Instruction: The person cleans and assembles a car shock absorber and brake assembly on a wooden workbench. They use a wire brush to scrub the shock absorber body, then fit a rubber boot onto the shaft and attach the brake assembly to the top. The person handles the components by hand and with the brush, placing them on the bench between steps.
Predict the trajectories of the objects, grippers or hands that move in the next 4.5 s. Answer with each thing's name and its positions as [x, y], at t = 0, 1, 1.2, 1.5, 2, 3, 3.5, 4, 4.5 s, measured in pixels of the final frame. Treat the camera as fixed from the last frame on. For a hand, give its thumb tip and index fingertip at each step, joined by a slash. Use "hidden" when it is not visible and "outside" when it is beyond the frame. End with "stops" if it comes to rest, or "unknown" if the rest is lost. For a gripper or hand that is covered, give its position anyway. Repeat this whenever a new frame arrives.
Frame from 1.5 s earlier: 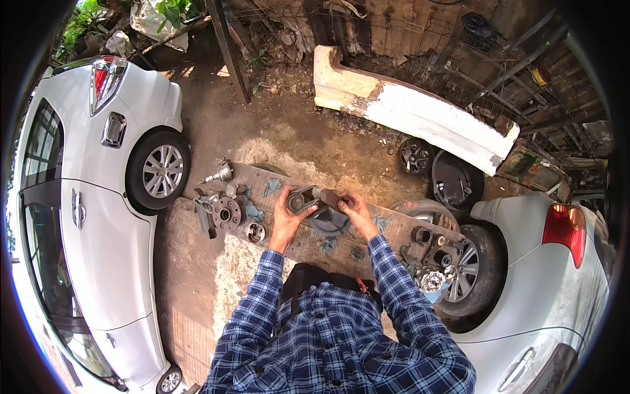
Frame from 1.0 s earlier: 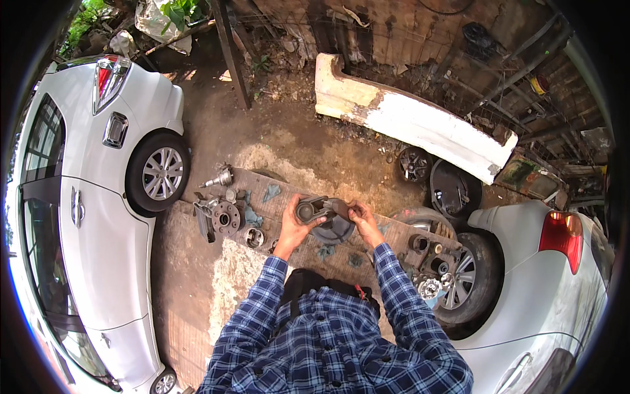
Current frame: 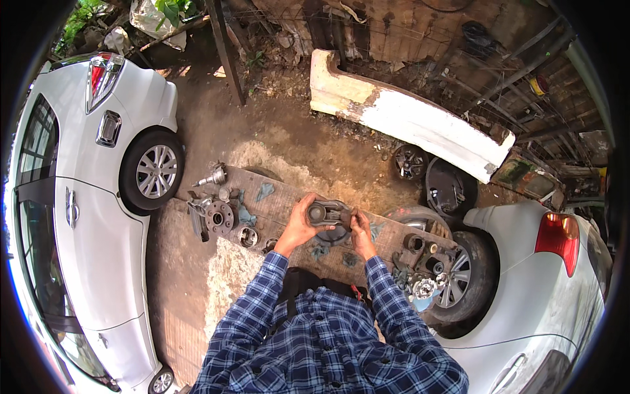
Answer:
black shock absorber strut: [326, 216] [325, 214] [323, 211] [319, 209] [319, 213] [340, 211] [345, 217] [344, 213] [331, 215]
wooden wire brush: [346, 218] [348, 219] [348, 217] [343, 215] [348, 206] [390, 206] [360, 218] [390, 226] [372, 226]
left hand: [335, 227]/[326, 204] [335, 224]/[324, 201] [333, 220]/[323, 198] [327, 218]/[317, 196] [326, 222]/[316, 201] [352, 223]/[340, 198] [361, 226]/[353, 202] [354, 223]/[346, 199] [343, 223]/[332, 199]
right hand: [352, 211]/[348, 216] [353, 218]/[355, 220] [352, 216]/[355, 216] [347, 215]/[351, 217] [355, 209]/[357, 212] [364, 205]/[387, 198] [368, 217]/[388, 211] [389, 221]/[403, 224] [377, 221]/[379, 225]

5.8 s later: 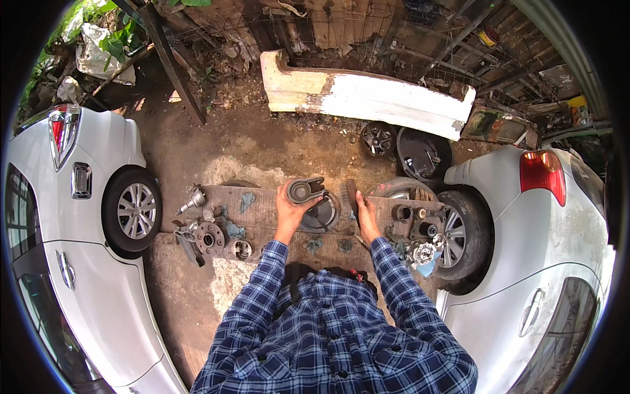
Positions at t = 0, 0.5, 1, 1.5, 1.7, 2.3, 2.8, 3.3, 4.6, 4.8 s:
black shock absorber strut: [309, 200] [321, 202] [317, 208] [301, 218] [293, 221] [296, 234] [335, 170] [375, 190] [276, 196] [286, 183]
wooden wire brush: [352, 200] [359, 203] [361, 217] [345, 216] [335, 211] [335, 200] [403, 118] [418, 147] [377, 228] [343, 227]
left hand: [320, 200]/[303, 184] [333, 205]/[317, 188] [327, 218]/[314, 192] [264, 208]/[270, 206] [257, 212]/[262, 205] [248, 245]/[256, 233] [248, 190]/[285, 165] [325, 178]/[370, 187] [290, 195]/[289, 185] [274, 199]/[281, 179]
right hand: [358, 194]/[358, 195] [364, 194]/[357, 197] [365, 208]/[358, 214] [334, 218]/[341, 210] [329, 213]/[331, 209] [330, 219]/[338, 212] [387, 159]/[398, 127] [431, 178]/[435, 130] [374, 243]/[388, 213] [344, 229]/[352, 200]

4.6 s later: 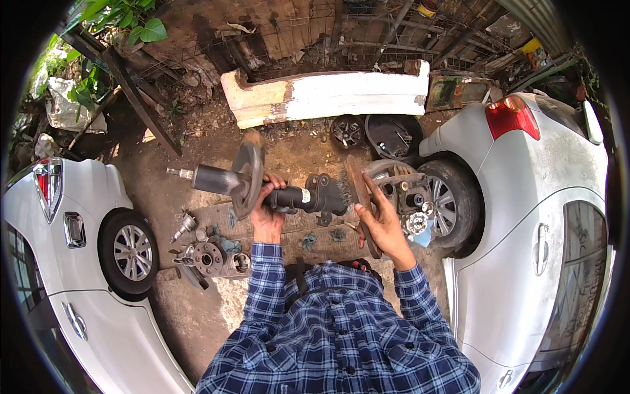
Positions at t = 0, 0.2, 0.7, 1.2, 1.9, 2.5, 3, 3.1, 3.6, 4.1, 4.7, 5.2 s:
black shock absorber strut: [258, 190] [266, 179] [259, 180] [259, 179] [262, 178] [260, 179] [268, 173] [263, 173] [253, 171] [258, 165] [261, 157] [268, 160]
wooden wire brush: [358, 197] [325, 202] [313, 179] [314, 205] [315, 202] [356, 186] [316, 210] [314, 202] [348, 187] [340, 177] [329, 179] [321, 164]
left hand: [271, 186]/[267, 178] [257, 196]/[260, 177] [261, 185]/[265, 174] [261, 198]/[265, 179] [272, 206]/[270, 183] [258, 194]/[264, 176] [267, 202]/[270, 184] [261, 203]/[265, 184] [272, 174]/[269, 167] [290, 178]/[283, 153] [281, 158]/[266, 143] [295, 174]/[283, 156]
right hand: [359, 211]/[365, 182] [326, 203]/[327, 176] [317, 197]/[320, 173] [317, 206]/[324, 174] [318, 205]/[321, 174] [366, 190]/[359, 176] [316, 193]/[319, 167] [315, 192]/[319, 166] [346, 184]/[348, 178] [335, 183]/[336, 173] [337, 182]/[334, 172] [326, 176]/[329, 161]

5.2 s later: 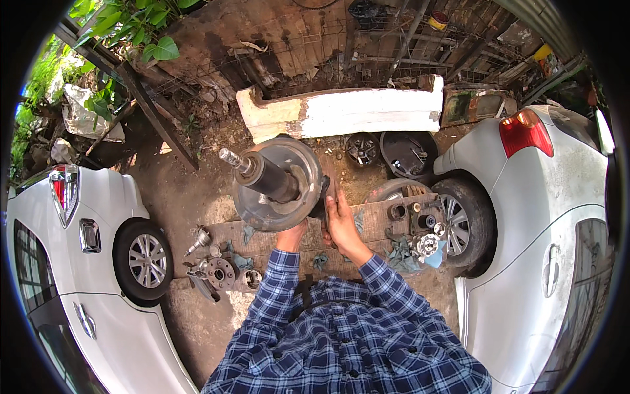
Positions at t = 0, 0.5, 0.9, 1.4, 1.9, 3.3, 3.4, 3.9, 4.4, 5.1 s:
black shock absorber strut: [279, 186] [275, 184] [277, 187] [272, 186] [269, 190] [275, 202] [269, 197] [268, 204] stops
wooden wire brush: [330, 192] [329, 213] [330, 216] [327, 190] [340, 205] [329, 183] [328, 199] [334, 207] [327, 192] [322, 189]
left hand: [304, 200]/[294, 182] [303, 204]/[293, 185] [302, 202]/[287, 184] [293, 196]/[273, 174] [285, 187]/[272, 174] [265, 205]/[262, 196] [265, 204]/[262, 195] [269, 202]/[265, 194] [265, 214]/[259, 205] [272, 205]/[266, 195]
right hand: [333, 205]/[338, 188] [327, 213]/[336, 193] [329, 216]/[332, 200] [332, 193]/[334, 183] [342, 207]/[340, 205] [333, 208]/[343, 194] [333, 213]/[343, 202] [339, 218]/[349, 210] [330, 213]/[341, 208] [328, 214]/[339, 213]

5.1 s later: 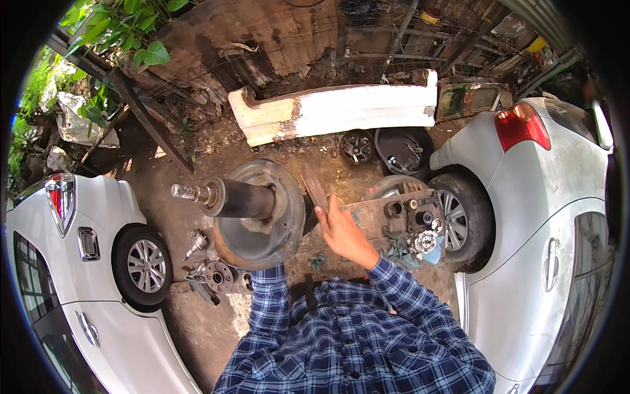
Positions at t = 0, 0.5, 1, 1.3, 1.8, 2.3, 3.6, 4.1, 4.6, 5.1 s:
black shock absorber strut: [260, 209] [263, 207] [269, 203] [268, 202] [266, 203] [285, 201] [275, 211] [275, 205] [277, 197] [265, 196]
wooden wire brush: [315, 191] [325, 193] [328, 210] [331, 223] [345, 194] [352, 222] [322, 224] [326, 216] [319, 197] [308, 217]
left hand: [265, 208]/[259, 199] [280, 216]/[275, 208] [289, 215]/[282, 207] [288, 211]/[281, 203] [278, 201]/[267, 194] [269, 218]/[258, 199] [266, 221]/[263, 203] [261, 203]/[262, 188] [265, 207]/[268, 195] [257, 206]/[260, 195]
right hand: [322, 216]/[333, 214] [322, 216]/[336, 205] [327, 222]/[339, 212] [332, 233]/[343, 215] [338, 204]/[334, 202] [338, 204]/[330, 207] [318, 224]/[328, 210] [324, 219]/[332, 210] [318, 215]/[328, 206] [313, 230]/[317, 217]

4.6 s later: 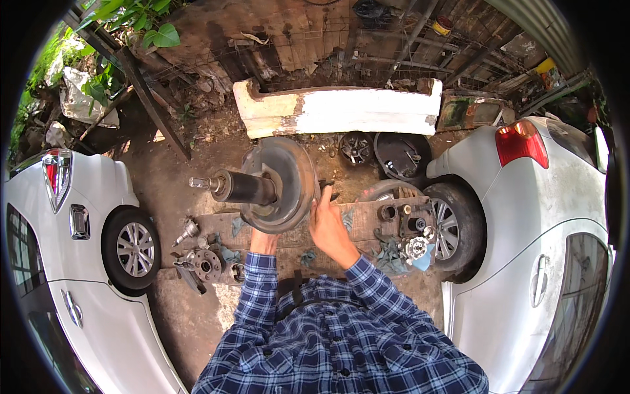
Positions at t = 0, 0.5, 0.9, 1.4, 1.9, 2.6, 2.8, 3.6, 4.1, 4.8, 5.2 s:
black shock absorber strut: [274, 188] [261, 187] [258, 195] [267, 200] [283, 212] [294, 224] [290, 221] [290, 210] [291, 207] [291, 207] [281, 211]
wooden wire brush: [316, 192] [304, 211] [299, 209] [307, 210] [323, 213] [323, 217] [321, 222] [317, 215] [318, 220] [322, 221] [316, 228]
left hand: [261, 198]/[265, 186] [253, 196]/[257, 186] [255, 200]/[254, 191] [264, 204]/[265, 194] [278, 213]/[278, 205] [290, 225]/[291, 219] [288, 221]/[288, 215] [294, 215]/[288, 206] [297, 211]/[291, 201] [298, 214]/[292, 205] [288, 218]/[284, 214]
right hand: [314, 210]/[324, 201] [307, 224]/[312, 212] [305, 226]/[311, 218] [309, 216]/[317, 210] [324, 213]/[328, 209] [321, 218]/[323, 214] [323, 220]/[326, 217] [314, 218]/[318, 216] [320, 217]/[324, 215] [330, 220]/[332, 217] [324, 227]/[326, 226]

